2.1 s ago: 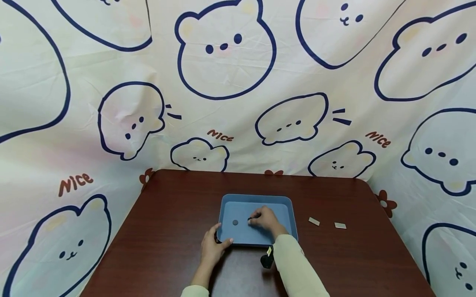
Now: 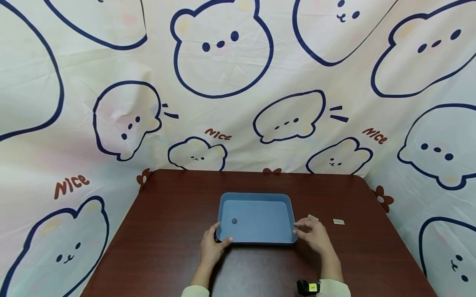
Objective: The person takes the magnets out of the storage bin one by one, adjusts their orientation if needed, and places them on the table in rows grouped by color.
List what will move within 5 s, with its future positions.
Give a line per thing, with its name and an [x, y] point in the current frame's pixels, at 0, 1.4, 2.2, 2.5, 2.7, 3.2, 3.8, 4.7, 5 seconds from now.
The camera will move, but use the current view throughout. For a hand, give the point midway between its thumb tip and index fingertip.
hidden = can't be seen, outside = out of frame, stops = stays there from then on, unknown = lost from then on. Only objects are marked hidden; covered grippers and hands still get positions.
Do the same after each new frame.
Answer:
round dark gray magnet: [295, 228] [317, 241] hidden hidden hidden [318, 242] stops
right hand: [289, 228] [313, 242] [307, 229] [296, 225] [286, 223] [266, 219] [248, 219] [231, 221] [230, 221]

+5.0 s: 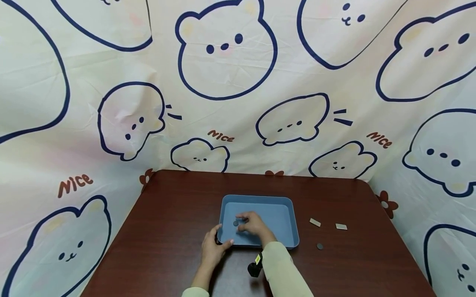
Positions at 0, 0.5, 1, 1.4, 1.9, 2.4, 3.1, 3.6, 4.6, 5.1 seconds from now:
round dark gray magnet: [236, 223] [236, 223] [236, 226] [240, 226] [244, 225] [249, 225] [271, 225] [289, 227] [338, 241] [350, 241]
right hand: [231, 223] [230, 226] [230, 227] [234, 227] [238, 226] [242, 225] [265, 225] [282, 227] [334, 240] [345, 241]

